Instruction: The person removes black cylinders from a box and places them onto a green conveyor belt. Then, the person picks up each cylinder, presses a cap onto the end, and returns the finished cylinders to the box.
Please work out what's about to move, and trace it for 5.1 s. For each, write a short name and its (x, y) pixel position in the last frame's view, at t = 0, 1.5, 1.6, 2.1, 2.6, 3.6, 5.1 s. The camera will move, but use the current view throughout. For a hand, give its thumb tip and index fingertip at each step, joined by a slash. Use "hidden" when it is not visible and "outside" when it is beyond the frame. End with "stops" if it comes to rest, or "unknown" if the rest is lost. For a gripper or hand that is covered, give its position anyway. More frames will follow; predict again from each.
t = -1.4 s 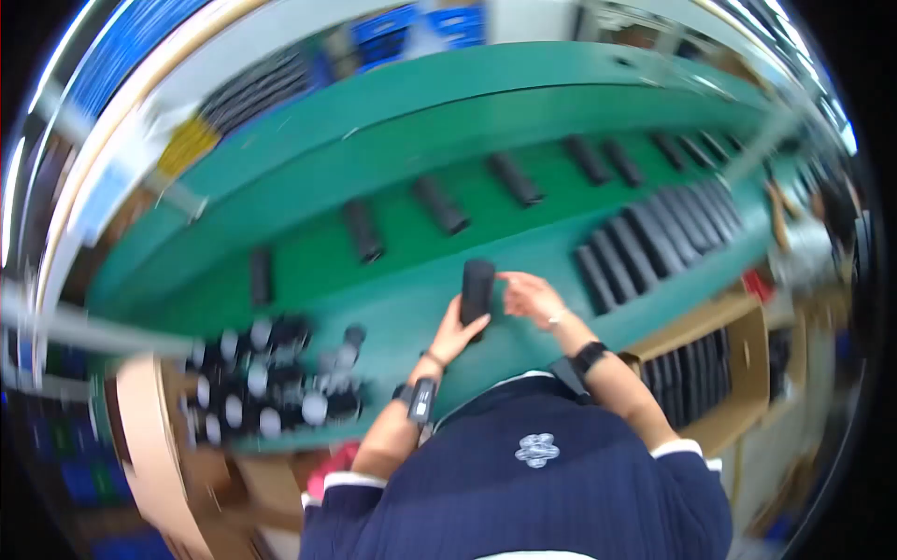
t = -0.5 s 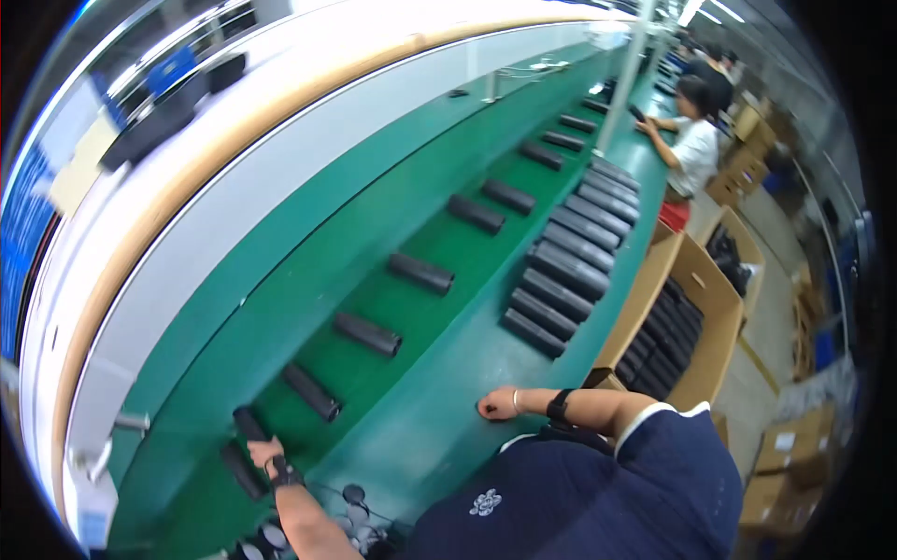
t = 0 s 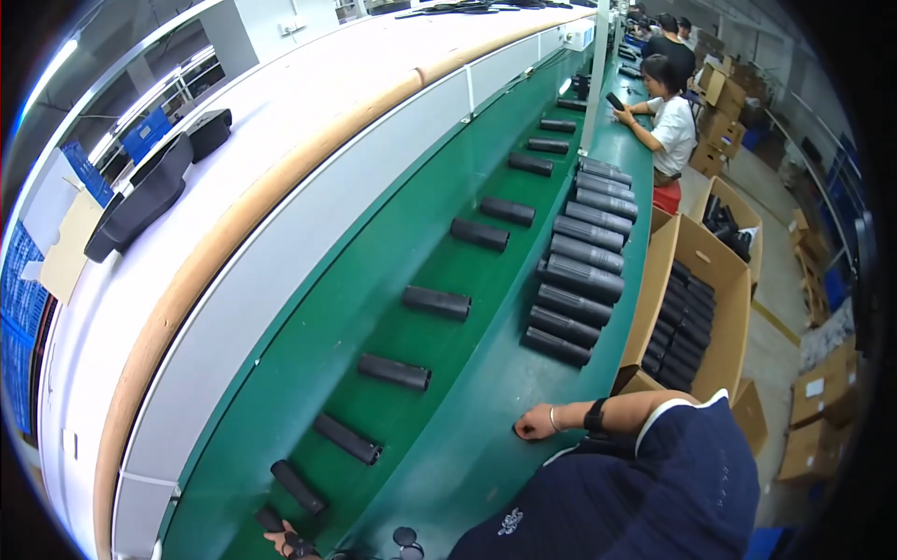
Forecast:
black cylinder: (297, 487) (303, 447) (293, 458) (306, 458) (304, 446) (331, 466) (331, 466)
left hand: (278, 525)/(268, 535) (323, 465)/(290, 454) (317, 469)/(284, 464) (291, 515)/(265, 511) (327, 448)/(299, 448) (560, 412)/(558, 404) (663, 315)/(654, 324)
right hand: (525, 436)/(526, 436) (537, 423)/(536, 421) (536, 423)/(535, 421) (535, 422)/(534, 420) (536, 419)/(535, 419) (673, 439)/(672, 443) (683, 285)/(682, 275)

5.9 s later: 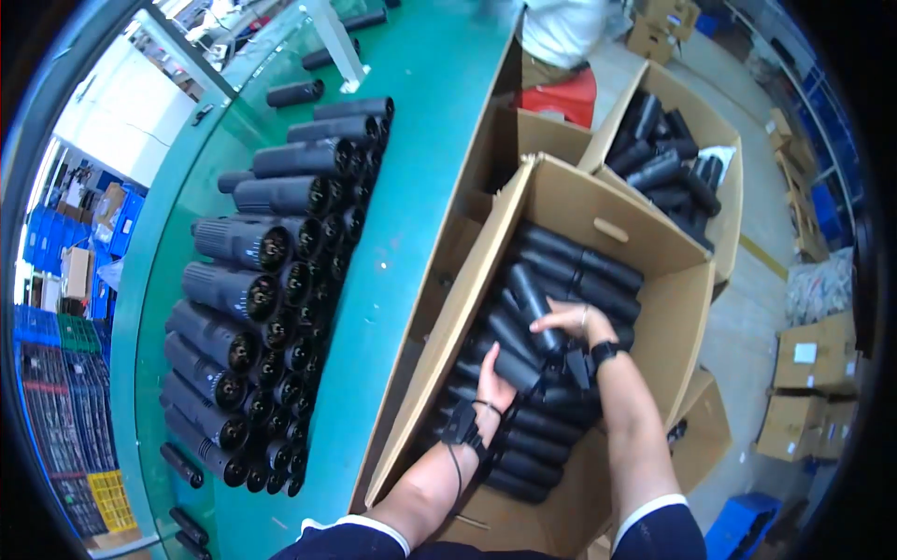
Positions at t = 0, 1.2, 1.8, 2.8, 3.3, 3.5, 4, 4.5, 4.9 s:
bunch of black cylinders: (524, 333) (259, 548) (260, 523) (246, 536) stops
bunch of black cylinders: hidden hidden hidden hidden hidden hidden (580, 419) (580, 419) (588, 383)
left hand: (494, 343)/(513, 338) (253, 554)/(261, 542) (260, 537)/(246, 537) (256, 539)/(246, 535) (256, 536)/(259, 543) (247, 521)/(250, 525) (240, 517)/(224, 505) (537, 445)/(537, 448) (571, 408)/(560, 419)
right hand: (531, 330)/(530, 299) outside/(246, 522) (266, 522)/(250, 478) unknown

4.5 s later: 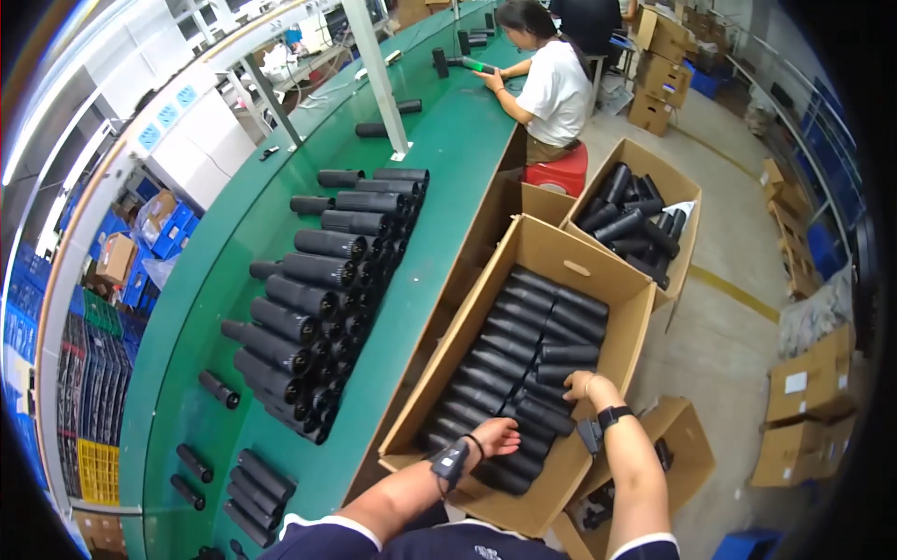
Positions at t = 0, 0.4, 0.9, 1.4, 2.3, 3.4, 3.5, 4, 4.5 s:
bunch of black cylinders: (555, 388) (555, 367) (552, 359) (520, 383) (238, 526) (238, 467) (239, 467) (242, 472) (241, 479)
left hand: (517, 421)/(518, 427) (549, 404)/(542, 418) (541, 382)/(539, 382) (519, 377)/(532, 383) (275, 515)/(289, 500) (256, 474)/(249, 462) (255, 477)/(249, 466) (258, 488)/(252, 473) (273, 505)/(256, 478)
right hand: (565, 398)/(566, 386) (591, 321)/(593, 312) (569, 350)/(578, 326) (542, 386)/(545, 377) (298, 509)/(289, 472) (262, 446)/(277, 423) (264, 445)/(281, 421) (278, 441)/(293, 415) (274, 449)/(285, 421)

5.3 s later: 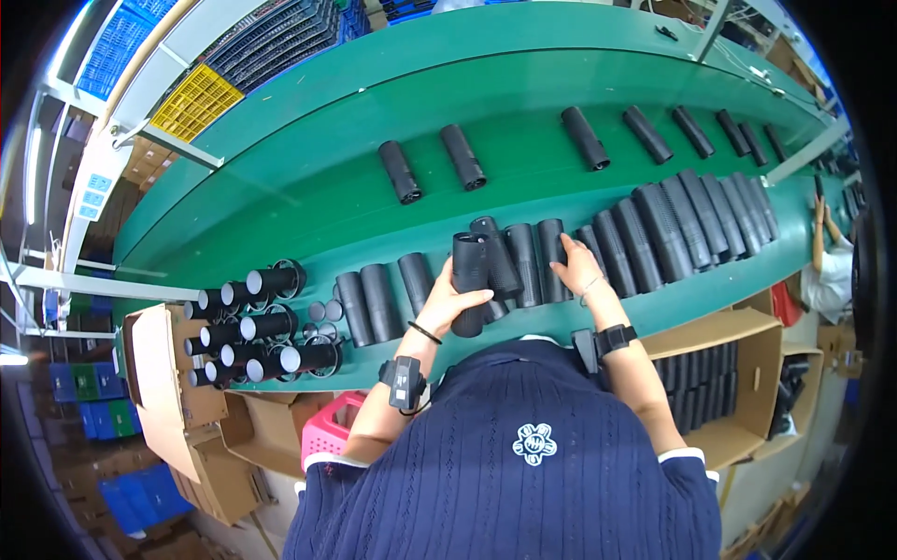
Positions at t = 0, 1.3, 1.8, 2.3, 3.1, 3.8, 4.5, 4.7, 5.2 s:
black cylinder: (469, 281) (578, 343) (541, 323) (489, 320) (352, 226) (349, 175) (379, 179) stops
black cylinder: (498, 258) (498, 258) (498, 258) (498, 258) (498, 258) (491, 254) (473, 285) (450, 291) (437, 294)
left hand: (491, 293)/(475, 254) (545, 335)/(544, 304) (544, 345)/(546, 305) (460, 300)/(494, 277) (367, 214)/(361, 209) (378, 181)/(357, 174) (501, 309)/(485, 254) (493, 318)/(484, 274) (416, 258)/(439, 242)
right hand: (552, 265)/(568, 227) (543, 312)/(535, 310) (555, 304)/(542, 304) (525, 339)/(516, 301) (510, 304)/(500, 285) (518, 296)/(529, 258) (504, 267)/(488, 256) (501, 290)/(484, 276) (478, 320)/(472, 267)

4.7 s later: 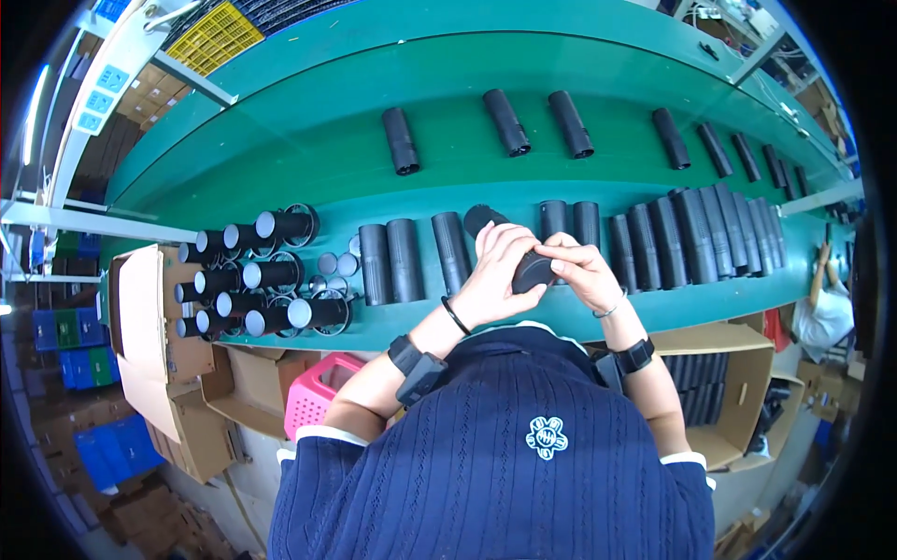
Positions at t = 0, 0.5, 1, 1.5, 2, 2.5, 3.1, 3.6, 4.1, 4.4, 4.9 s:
black cylinder: (519, 258) (506, 258) (489, 231) (325, 147) (339, 141) (356, 142) stops
black cylinder: (587, 225) (587, 225) (587, 225) (587, 225) (588, 242) (519, 240) (514, 258) (502, 251) (487, 229) (357, 160) (304, 156)
black cylinder: (555, 220) (555, 220) (555, 220) (555, 220) (555, 220) (555, 220) (555, 220) (555, 220) (555, 220) (555, 220) (554, 242)
left hand: (541, 291)/(539, 246) (470, 218)/(494, 206) (505, 256)/(496, 218) (353, 163)/(328, 159) (366, 152)/(333, 137) (536, 272)/(528, 219) (526, 288)/(511, 236) (519, 267)/(496, 221) (491, 242)/(496, 231) (380, 162)/(373, 163) (322, 166)/(290, 165)
right hand: (553, 265)/(537, 248) (523, 292)/(518, 237) (515, 241)/(504, 216) (530, 263)/(525, 263) (585, 274)/(609, 253) (554, 274)/(561, 230) (532, 260)/(519, 237) (539, 234)/(525, 240) (505, 265)/(509, 221) (521, 242)/(515, 244) (560, 252)/(584, 230)

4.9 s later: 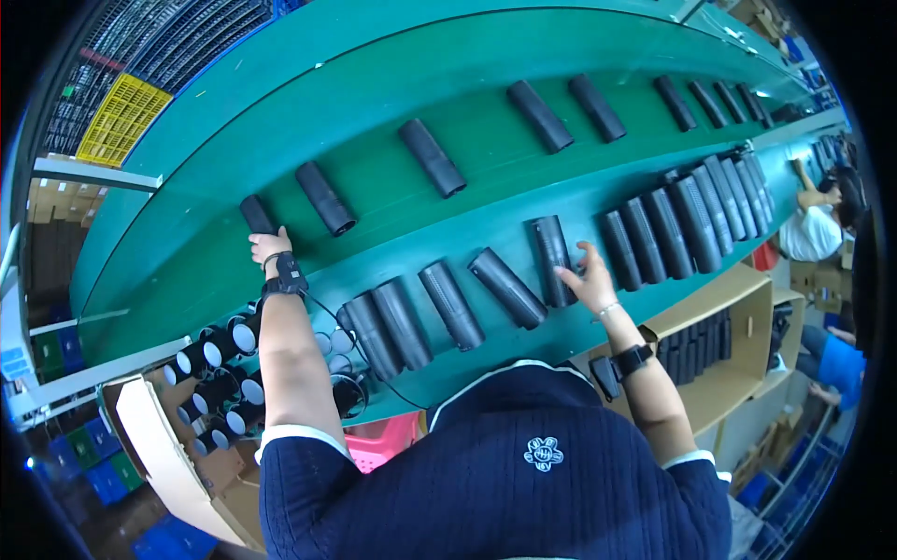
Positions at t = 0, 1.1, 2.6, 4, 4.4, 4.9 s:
black cylinder: (261, 221) (311, 224) stops
black cylinder: (554, 260) (580, 288) (546, 302) (252, 221) (275, 226) (275, 226)
black cylinder: (507, 288) (507, 288) (507, 288) (503, 286) (539, 294) (571, 314)
left hand: (283, 228)/(250, 236) (571, 317)/(561, 265) (538, 314)/(513, 269) (281, 224)/(252, 232) (518, 315)/(520, 257) (563, 331)/(564, 280)
right hand: (562, 270)/(582, 240) (620, 251)/(591, 256) (559, 317)/(551, 258) (527, 317)/(533, 271) (543, 312)/(548, 275) (562, 346)/(563, 304)

